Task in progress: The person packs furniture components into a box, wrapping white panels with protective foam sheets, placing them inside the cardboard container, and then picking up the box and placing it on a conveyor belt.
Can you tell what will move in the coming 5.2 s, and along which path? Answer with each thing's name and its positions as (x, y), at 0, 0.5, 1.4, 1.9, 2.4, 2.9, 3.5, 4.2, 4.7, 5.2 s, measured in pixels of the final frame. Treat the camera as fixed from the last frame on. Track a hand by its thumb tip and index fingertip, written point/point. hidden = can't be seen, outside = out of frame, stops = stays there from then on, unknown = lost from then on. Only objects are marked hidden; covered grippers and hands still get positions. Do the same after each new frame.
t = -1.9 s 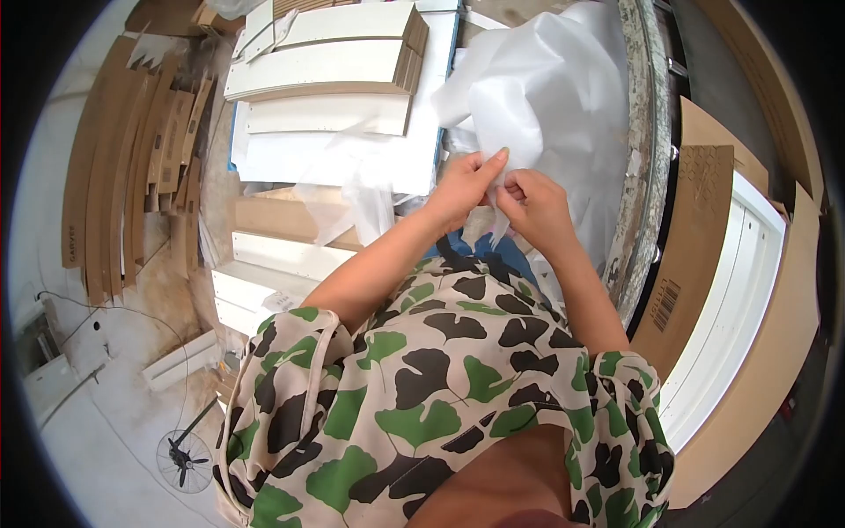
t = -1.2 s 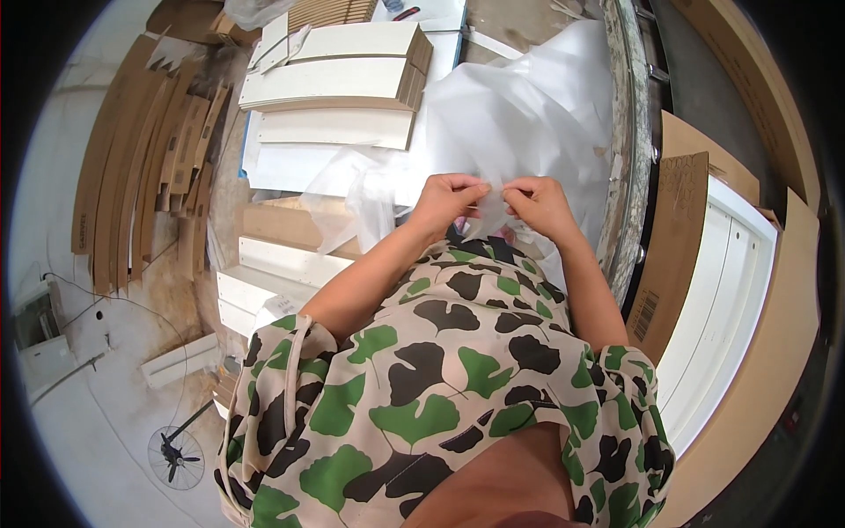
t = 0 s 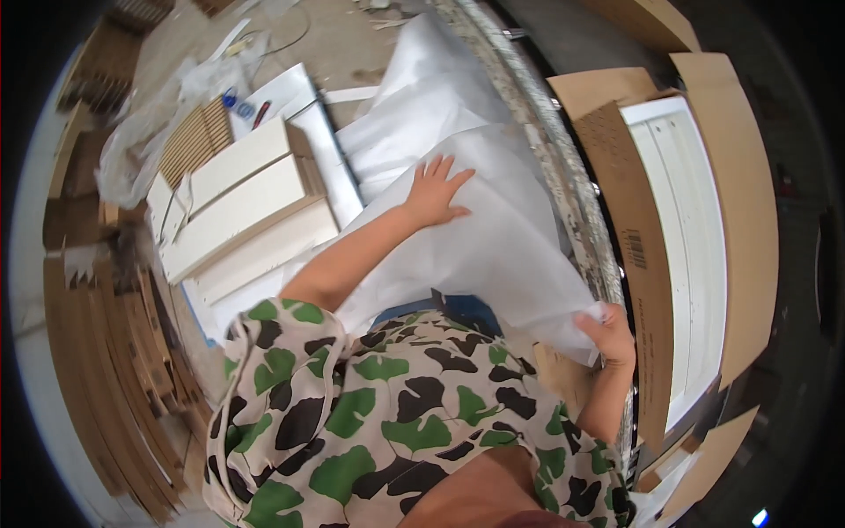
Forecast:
translucent white foam sheet: (475, 244) (573, 253) (597, 388) (665, 409) (690, 358) (643, 299) (666, 346) (703, 385) (696, 379) (687, 359)
left hand: (461, 216)/(467, 167) (451, 154)/(474, 127) (528, 275)/(543, 276) (710, 342)/(705, 338) (753, 251)/(754, 241) (699, 349)/(714, 346) (631, 193)/(616, 179) (638, 137)/(622, 127) (597, 115)/(588, 105) (673, 202)/(681, 182)
right hand: (578, 319)/(574, 317) (592, 363)/(601, 332) (561, 462)/(562, 457) outside (722, 433)/(730, 440) (725, 408)/(725, 420) (632, 457)/(631, 468) (651, 452)/(651, 454) (625, 493)/(624, 494) (686, 411)/(696, 409)

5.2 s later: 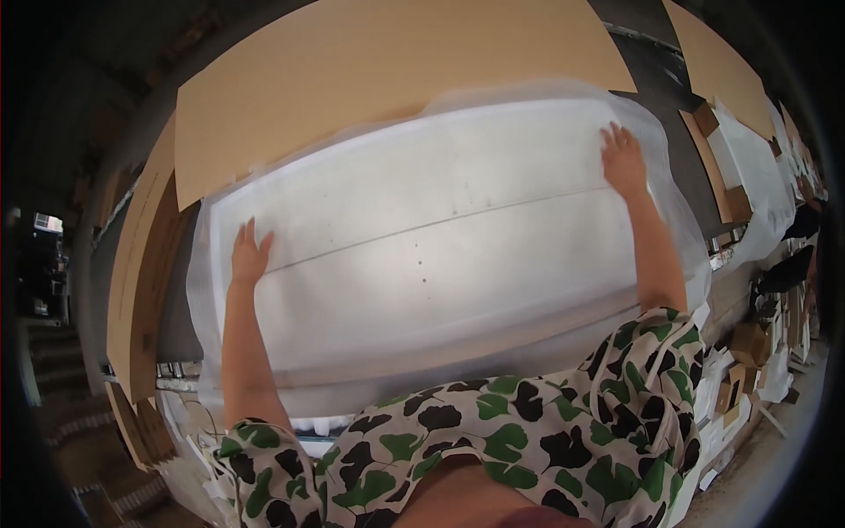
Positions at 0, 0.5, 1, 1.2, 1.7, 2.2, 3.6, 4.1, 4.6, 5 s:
translucent white foam sheet: (442, 251) (417, 255) (386, 277) (381, 272) (378, 269) (392, 258) (207, 342) stops
long cardboard box with white lining: (139, 264) (139, 264) (139, 264) (139, 264) (139, 264) (139, 264) (139, 264) (139, 323) (118, 326) (116, 337)
left hand: (267, 242)/(248, 228) (260, 247)/(231, 255) (255, 242)/(243, 251) (264, 241)/(255, 250) (296, 209)/(292, 208) (360, 178)/(341, 169) (289, 498)/(292, 497) (213, 454)/(213, 451) (146, 380)/(130, 377) (136, 365)/(129, 363)
right hand: (608, 153)/(609, 132) (597, 178)/(607, 165) (615, 164)/(618, 162) (623, 168)/(626, 163) (526, 148)/(520, 134) (433, 152)/(432, 139) (205, 415)/(192, 409) (168, 289)/(154, 278) (142, 364)/(144, 360) (184, 286)/(195, 282)

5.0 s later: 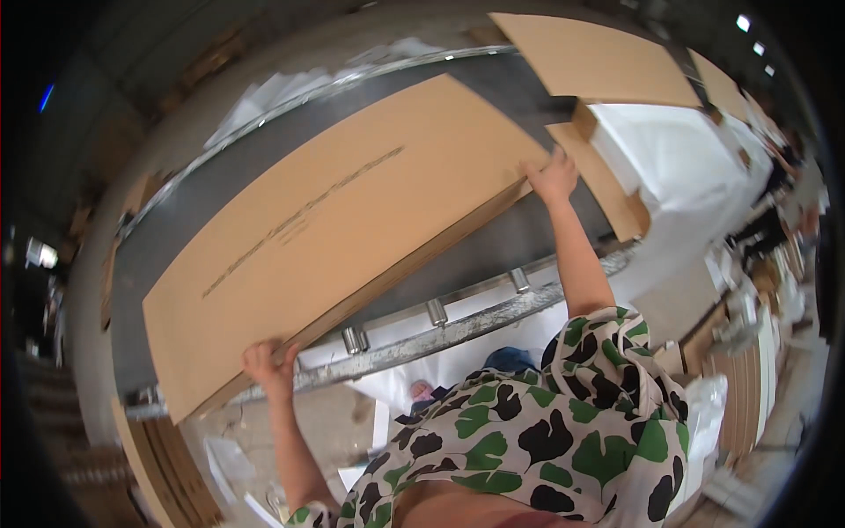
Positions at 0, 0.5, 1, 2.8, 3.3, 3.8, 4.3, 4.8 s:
long cardboard box with white lining: (350, 231) (316, 239) (306, 278) (369, 209) stops
long white panel: (556, 509) (556, 509) (556, 509) (556, 509) (556, 509) (527, 479) (541, 480) (575, 476)
left hand: (295, 348)/(277, 347) (244, 344)/(229, 343) (288, 354)/(252, 359) (626, 428)/(631, 423) (565, 434)/(563, 429) (530, 447)/(531, 443) (543, 451)/(542, 440) (588, 453)/(582, 449)
right hand: (512, 166)/(532, 162) (510, 187)/(508, 186) (403, 34)/(406, 5) (507, 410)/(493, 414) (517, 444)/(508, 445) (499, 454)/(487, 460) (509, 454)/(494, 453) (556, 484)/(554, 473)

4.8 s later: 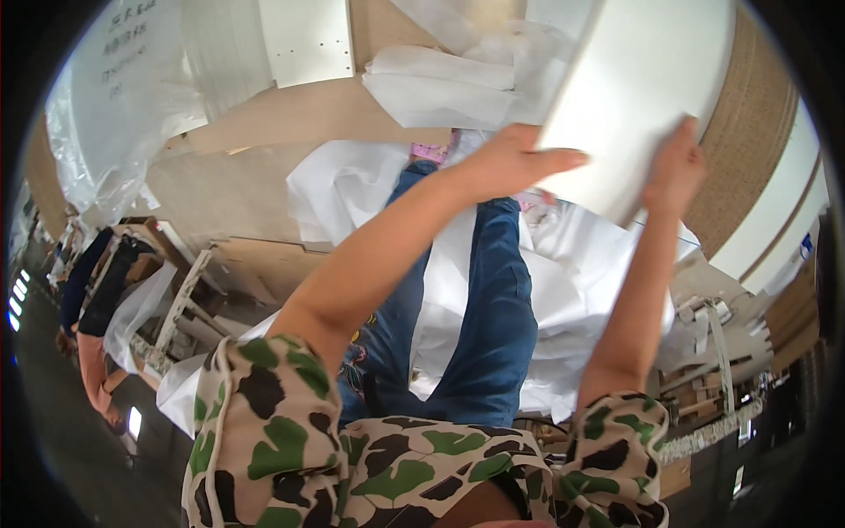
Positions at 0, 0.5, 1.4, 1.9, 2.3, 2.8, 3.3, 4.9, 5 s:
long white panel: (640, 86) (306, 72) (340, 42) (544, 58) (671, 187) outside outside (539, 487) (540, 490)
left hand: (576, 161)/(571, 161) (315, 86)/(321, 90) (367, 75)/(362, 85) (418, 21)/(445, 41) outside/(449, 17) unknown
right hand: (684, 117)/(661, 140) outside/(402, 20) outside/(437, 10) (565, 40)/(579, 50) (608, 263)/(608, 271) outside outside/(433, 523) (468, 512)/(458, 506) (472, 515)/(464, 508)

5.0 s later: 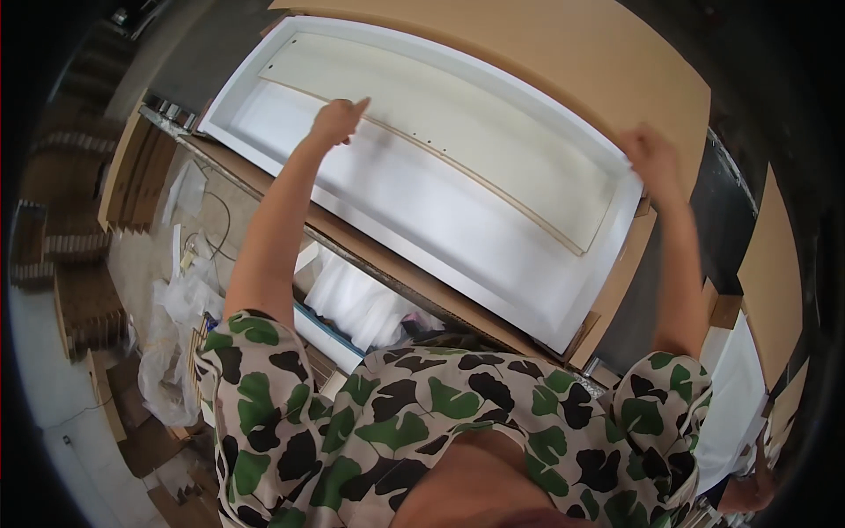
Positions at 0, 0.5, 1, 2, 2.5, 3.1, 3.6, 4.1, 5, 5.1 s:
long cardboard box with white lining: (429, 178) (445, 166) (451, 201) (699, 365) hidden hidden hidden hidden hidden hidden
long white panel: (442, 116) (470, 121) (470, 121) hidden hidden hidden hidden hidden hidden hidden
left hand: (364, 103)/(350, 126) (446, 243)/(420, 240) (468, 242)/(441, 228) (563, 463)/(569, 459) (601, 433)/(596, 424) (656, 472)/(651, 468) (651, 491)/(649, 486) (614, 522)/(615, 521) (607, 526)/(611, 521) (608, 527)/(611, 522)
right hand: (620, 130)/(631, 146) (522, 184)/(526, 162) (614, 389)/(624, 381) (567, 509)/(565, 506) (505, 505)/(498, 504) outside outside outside outside outside

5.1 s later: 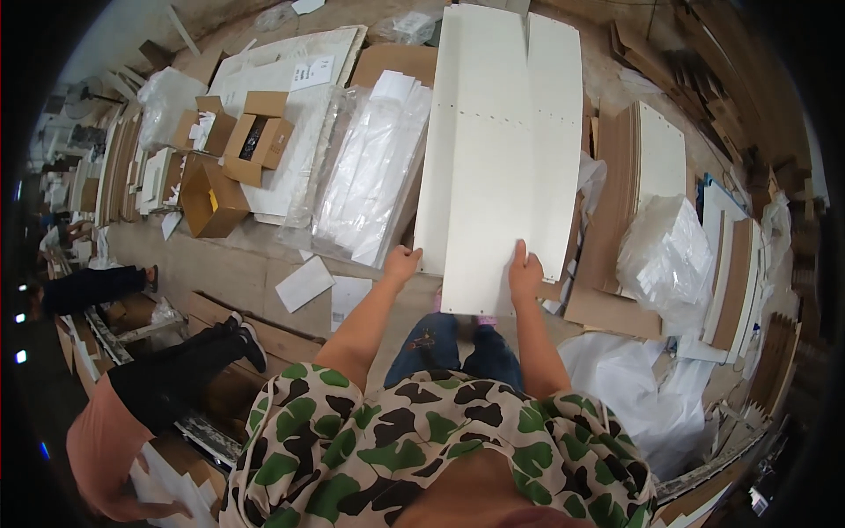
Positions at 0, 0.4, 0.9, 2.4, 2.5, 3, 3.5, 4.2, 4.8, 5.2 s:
pair of white drilled panels: (488, 152) (452, 153) (453, 171) (559, 270) (587, 310) (540, 273) (547, 268) (566, 240) (731, 366) (738, 455)
small white foam block: hidden hidden hidden hidden hidden hidden hidden (665, 337) (650, 478) hidden
left hand: (422, 250)/(411, 258) (422, 245)/(417, 249) (420, 260)/(407, 263) (515, 284)/(522, 248) (527, 320)/(539, 278) (573, 289)/(554, 270) (584, 289)/(563, 278) (633, 271)/(612, 247) (748, 334)/(735, 313) (749, 430)/(731, 436)
right hand: (520, 242)/(520, 262) (472, 241)/(488, 236) (470, 277)/(493, 262) (596, 386)/(603, 370) (611, 399)/(618, 382) (672, 315)/(668, 314) (656, 276)/(655, 268) (660, 356)/(669, 352) (633, 476)/(637, 463) (648, 490)/(649, 477)

